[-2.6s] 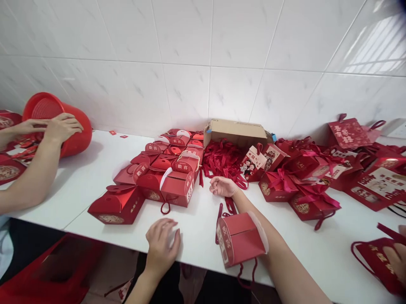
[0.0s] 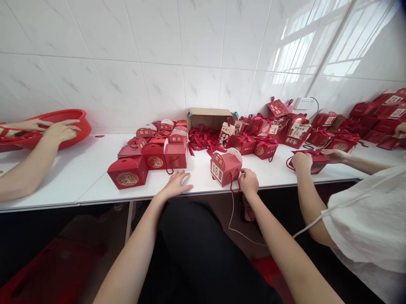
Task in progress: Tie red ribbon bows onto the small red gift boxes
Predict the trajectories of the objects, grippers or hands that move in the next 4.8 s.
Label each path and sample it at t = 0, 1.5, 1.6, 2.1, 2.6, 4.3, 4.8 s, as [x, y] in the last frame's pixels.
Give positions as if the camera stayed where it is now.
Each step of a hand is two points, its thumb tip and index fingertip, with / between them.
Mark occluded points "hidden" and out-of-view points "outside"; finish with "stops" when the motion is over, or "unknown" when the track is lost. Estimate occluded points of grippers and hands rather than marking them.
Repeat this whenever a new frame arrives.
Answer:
pinkish red gift box with rounded flaps: [226, 166] [205, 163] stops
red satin ribbon: hidden [210, 151] [210, 153] [228, 129] [218, 163] [231, 173] [233, 173]
left hand: [193, 186]/[189, 175] [201, 185]/[194, 173] [200, 186]/[194, 173] [200, 187]/[193, 172] [190, 177]/[184, 163] unknown
right hand: [244, 175]/[239, 172] [222, 156]/[217, 155] [215, 152]/[214, 153] [228, 128]/[226, 129] [228, 165]/[225, 163] [238, 196]/[238, 200] [240, 194]/[239, 199]

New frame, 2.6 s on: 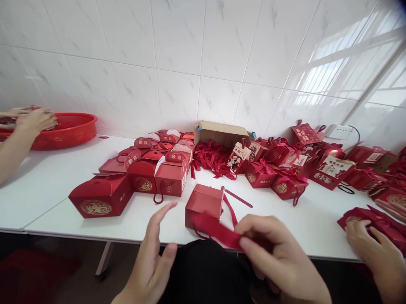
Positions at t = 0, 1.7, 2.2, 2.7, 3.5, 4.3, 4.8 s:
red satin ribbon: [225, 231] [244, 232] [246, 234] [243, 232] [248, 242] [249, 237] [238, 207]
right hand: [243, 236]/[237, 231] [252, 285]/[249, 292] [256, 287]/[252, 292] [256, 284]/[252, 292] [256, 245]/[249, 243] [229, 190]/[235, 189] [229, 178]/[223, 178]

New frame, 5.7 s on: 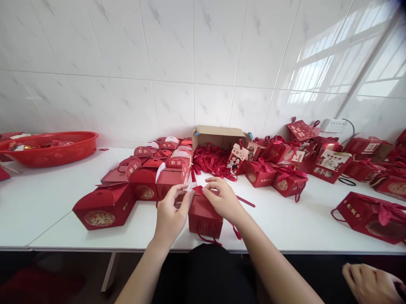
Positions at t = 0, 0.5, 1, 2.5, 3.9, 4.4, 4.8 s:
red satin ribbon: [200, 192] [199, 195] [231, 221] [209, 194] [238, 172] [225, 150] [223, 168]
left hand: [191, 192]/[189, 188] [190, 193]/[189, 192] [185, 198]/[182, 207] [167, 184]/[166, 186] [201, 129]/[197, 127] [224, 144]/[212, 130] [217, 156]/[214, 142]
right hand: [203, 189]/[202, 196] [200, 193]/[199, 200] [207, 187]/[206, 191] [249, 186]/[243, 186] [241, 133]/[229, 141] [225, 145]/[220, 150] [230, 156]/[220, 162]

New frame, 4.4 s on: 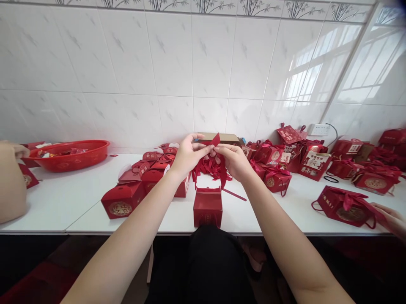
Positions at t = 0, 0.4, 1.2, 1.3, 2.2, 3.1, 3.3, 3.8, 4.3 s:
red satin ribbon: [215, 152] [215, 164] [215, 163] [216, 169] [206, 195] [206, 195] [210, 195] stops
left hand: [214, 148]/[206, 138] [210, 156]/[208, 146] [209, 150]/[210, 154] [205, 154]/[206, 154] [179, 196]/[181, 193] [202, 195]/[197, 188] [194, 194]/[189, 186] [216, 250]/[220, 236] [201, 253]/[207, 241]
right hand: [214, 148]/[211, 152] [218, 156]/[213, 160] [220, 157]/[213, 155] [226, 156]/[221, 158] [243, 191]/[244, 186] [210, 203]/[209, 193] [233, 207]/[229, 194] [237, 237]/[235, 239] [232, 242]/[232, 238]

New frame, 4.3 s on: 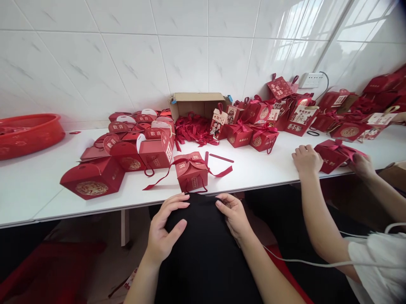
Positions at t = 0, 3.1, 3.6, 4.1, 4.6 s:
left hand: [184, 219]/[189, 207] [161, 164]/[161, 167] [184, 164]/[173, 163] [182, 169]/[166, 172] [181, 165]/[171, 159]

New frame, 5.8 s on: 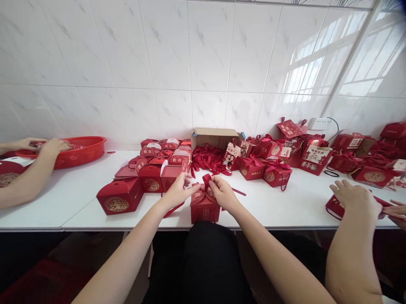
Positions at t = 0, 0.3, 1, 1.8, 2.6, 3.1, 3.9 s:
left hand: [200, 187]/[194, 180] [192, 181]/[185, 196] [203, 166]/[204, 174] [197, 183]/[198, 185] [201, 191]/[198, 191] [202, 187]/[201, 196] [200, 189]/[201, 187]
right hand: [208, 181]/[209, 187] [207, 182]/[206, 187] [203, 182]/[205, 192] [202, 186]/[199, 187] [204, 185]/[201, 189] [205, 185]/[202, 191] [203, 183]/[199, 192]

